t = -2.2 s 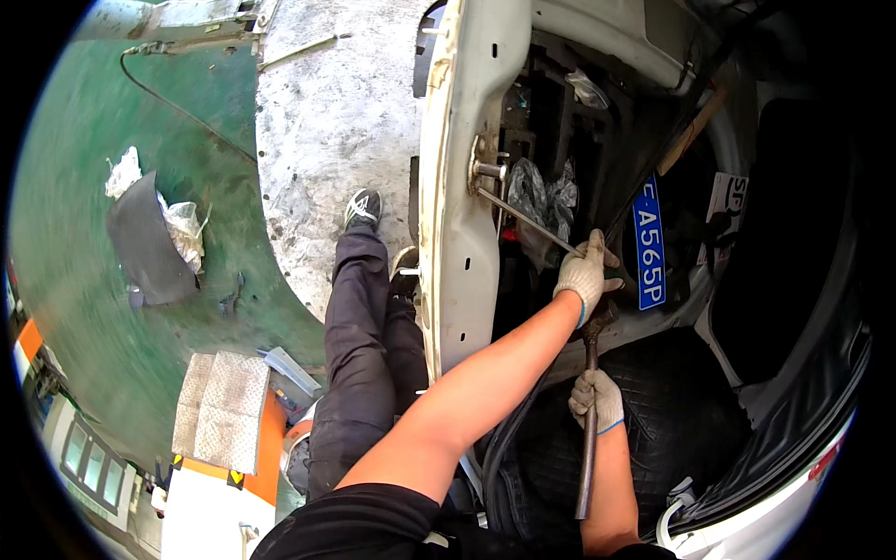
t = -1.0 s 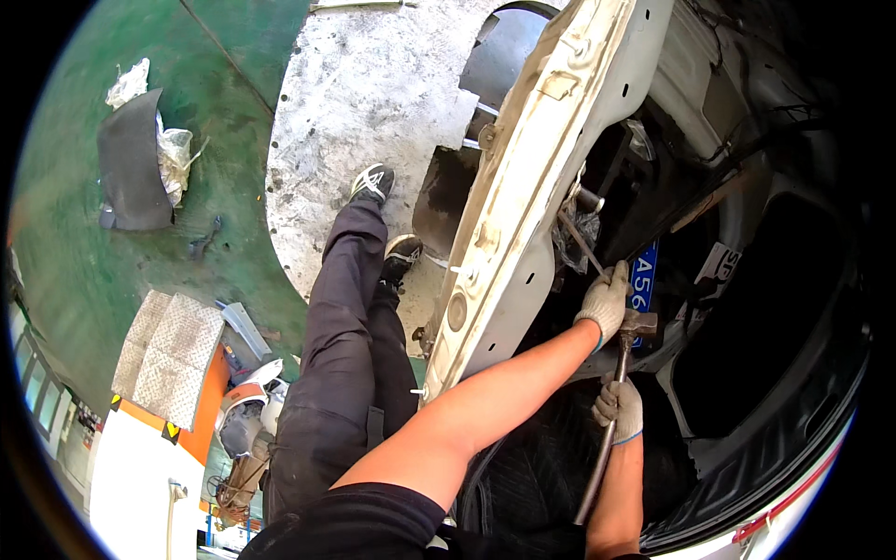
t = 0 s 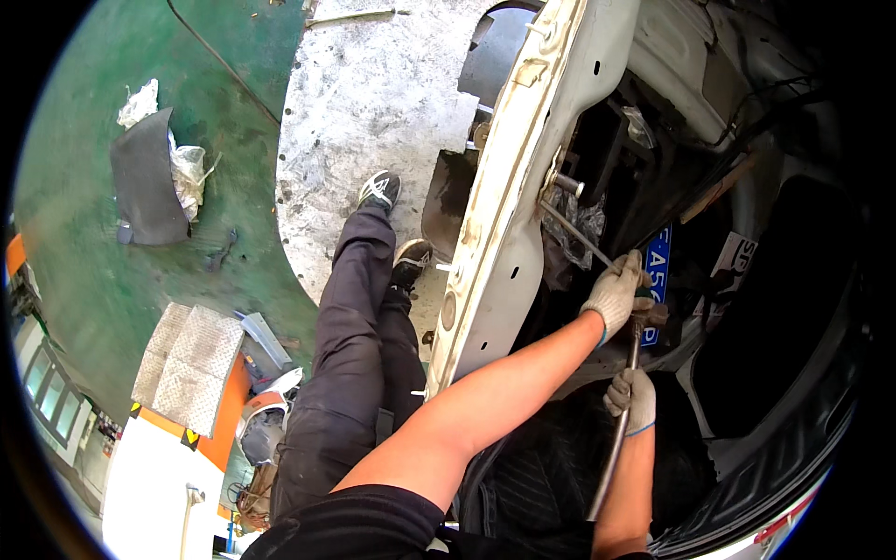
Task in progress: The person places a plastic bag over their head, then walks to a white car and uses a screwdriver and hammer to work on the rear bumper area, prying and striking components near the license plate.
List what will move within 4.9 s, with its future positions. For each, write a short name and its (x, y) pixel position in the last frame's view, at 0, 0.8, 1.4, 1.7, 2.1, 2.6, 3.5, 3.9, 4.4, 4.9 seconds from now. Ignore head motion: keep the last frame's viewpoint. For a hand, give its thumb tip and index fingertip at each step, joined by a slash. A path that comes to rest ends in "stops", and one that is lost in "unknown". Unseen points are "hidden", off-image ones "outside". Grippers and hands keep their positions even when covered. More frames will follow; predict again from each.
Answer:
long screwdriver with green and yellow handle: (598, 252) (608, 254) (616, 264) (620, 271) (635, 264) (616, 266) (577, 279) (579, 283) (585, 278) (599, 283)
hammer with metal pipe handle: (629, 393) (647, 397) (632, 426) (634, 434) (649, 433) (643, 443) (587, 463) (583, 463) (584, 457) (594, 463)
left hand: (635, 254)/(643, 276) (637, 250)/(646, 265) (648, 264)/(657, 294) (656, 275)/(661, 305) (673, 267)/(678, 299) (647, 264)/(656, 298) (607, 267)/(596, 319) (611, 270)/(599, 322) (622, 268)/(610, 318) (636, 277)/(626, 327)
right hand: (621, 376)/(623, 372) (643, 373)/(645, 372) (630, 399)/(627, 399) (631, 411)/(629, 404) (642, 420)/(639, 412) (637, 429)/(638, 422) (588, 433)/(590, 434) (580, 440)/(580, 438) (581, 438)/(581, 432) (592, 444)/(592, 439)

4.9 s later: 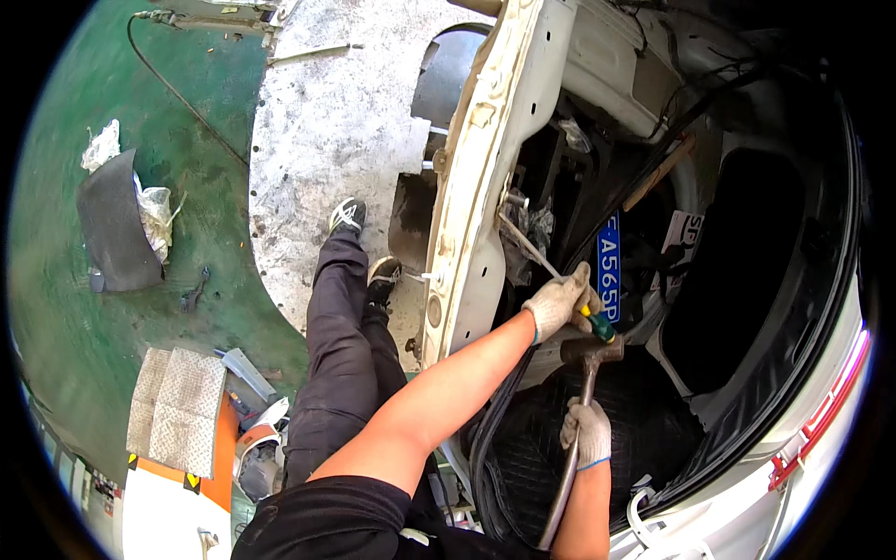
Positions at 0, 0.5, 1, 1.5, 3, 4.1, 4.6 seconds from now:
long screwdriver with green and yellow handle: (553, 272) (537, 277) (526, 270) (522, 268) (537, 277) (532, 282) (533, 272)
hammer with metal pipe handle: (580, 427) (580, 428) (560, 408) (552, 411) (557, 413) (555, 422) (557, 409)
left hand: (584, 261)/(582, 304) (557, 261)/(558, 306) (537, 254)/(537, 287) (536, 255)/(540, 282) (549, 257)/(558, 299) (548, 266)/(553, 303) (546, 253)/(555, 290)
right hand: (574, 410)/(574, 407) (575, 414)/(576, 412) (554, 386)/(554, 384) (544, 392)/(549, 395) (553, 383)/(551, 383) (546, 400)/(546, 397) (553, 387)/(550, 384)

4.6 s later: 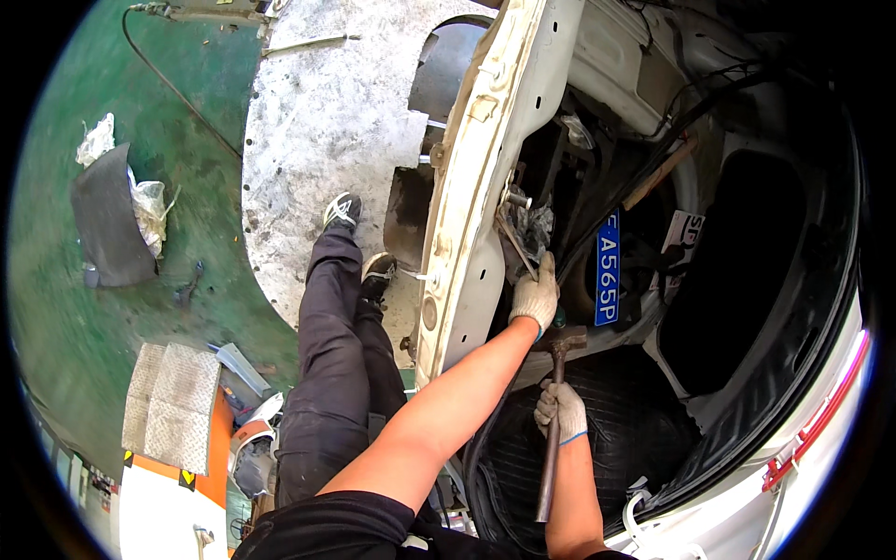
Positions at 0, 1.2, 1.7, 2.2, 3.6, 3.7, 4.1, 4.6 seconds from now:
long screwdriver with green and yellow handle: (532, 272) (536, 271) (538, 271) (536, 272) (524, 283) (522, 284) (536, 305) (544, 324)
hammer with metal pipe handle: (554, 412) (556, 430) (564, 413) (574, 428) (541, 421) (544, 420) (557, 424) (549, 429)
left hand: (546, 253)/(554, 290) (560, 255)/(566, 290) (560, 252)/(565, 291) (561, 259)/(565, 298) (546, 268)/(546, 309) (545, 268)/(547, 307) (566, 304)/(552, 320) (558, 318)/(550, 335)
right hand: (550, 389)/(548, 386) (551, 408)/(550, 406) (560, 388)/(561, 389) (567, 410)/(568, 410) (527, 387)/(530, 388) (527, 378)/(527, 378) (529, 377)/(531, 377) (526, 376)/(525, 382)

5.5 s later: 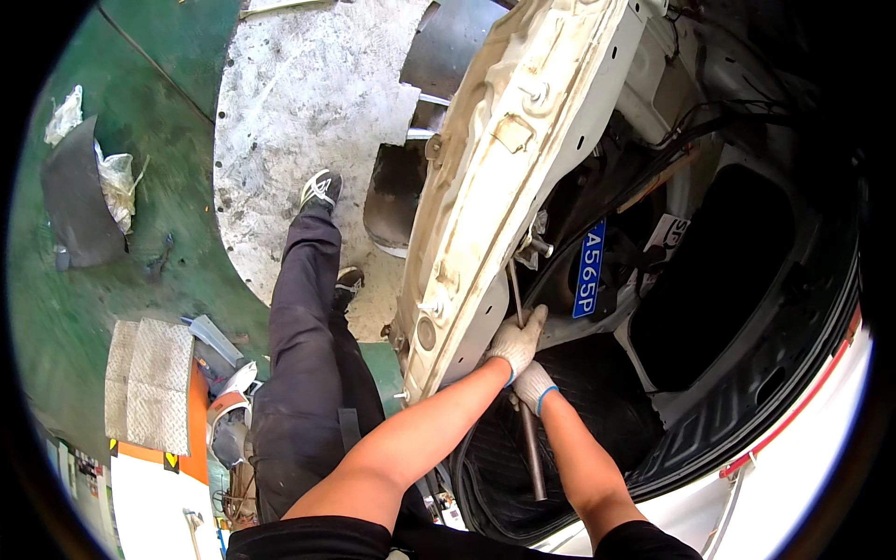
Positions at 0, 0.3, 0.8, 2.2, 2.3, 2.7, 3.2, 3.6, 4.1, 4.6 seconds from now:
long screwdriver with green and yellow handle: (519, 318) (517, 318) (508, 330) (518, 374) (518, 394) (515, 327) (492, 278) (468, 277) (476, 271) (496, 274)
hammer with metal pipe handle: (526, 417) (538, 416) (533, 419) (511, 384) (499, 372) (496, 388) (488, 413) (468, 411) (444, 434) (468, 421)
left hand: (543, 310)/(537, 333) (547, 323)/(541, 347) (536, 332)/(533, 357) (554, 394)/(545, 413) (550, 420)/(537, 435) (556, 378)/(535, 395) (540, 378)/(526, 377) (508, 411)/(459, 330) (503, 407)/(475, 299) (528, 419)/(497, 304)
right hand: (506, 368)/(504, 374) (509, 366)/(509, 374) (505, 346)/(499, 353) (491, 371)/(492, 361) (487, 365)/(484, 357) (486, 366)/(484, 360) (485, 376)/(491, 368) (474, 376)/(476, 363) (449, 370)/(444, 362) (463, 360)/(460, 349)

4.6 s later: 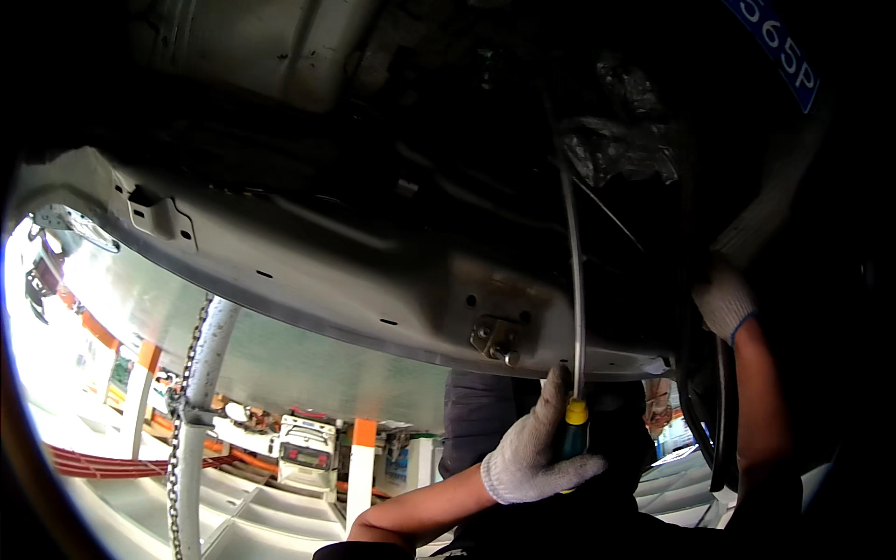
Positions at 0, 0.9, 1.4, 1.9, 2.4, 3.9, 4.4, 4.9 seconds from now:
long screwdriver with green and yellow handle: (578, 301) (666, 434) (673, 400) (674, 210) (668, 246) (663, 237) (722, 268) (676, 265)
hammer with metal pipe handle: (724, 350) (717, 326) (728, 404) (716, 330) (710, 323) (655, 412) stops
left hand: (597, 465)/(559, 363) (704, 558)/(717, 554) (754, 454)/(757, 453) (837, 210)/(814, 154) (770, 274)/(766, 240) (715, 347)/(709, 341) (637, 330)/(637, 309) (622, 310)/(607, 292)
right hand: (698, 285)/(701, 261) (699, 259)/(700, 240) (695, 255)/(694, 248) (687, 259)/(687, 260) (678, 243)/(675, 230) (762, 299)/(753, 274) (763, 374)/(788, 337) (750, 346)/(773, 304)

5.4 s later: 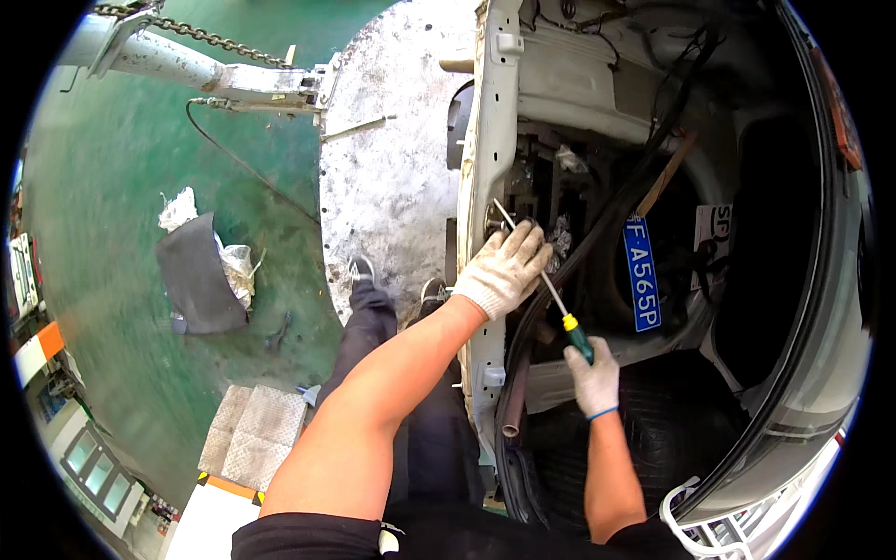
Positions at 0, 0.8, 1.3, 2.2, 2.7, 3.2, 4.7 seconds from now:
long screwdriver with green and yellow handle: (552, 290) (564, 281) (559, 282) (558, 279) (569, 262) (559, 275) (567, 272)
right hand: (570, 351)/(582, 346) (588, 333)/(601, 327) (572, 331)/(582, 327) (571, 325)/(583, 316) (591, 297)/(601, 290) (569, 318)/(586, 314) (580, 302)/(591, 296)

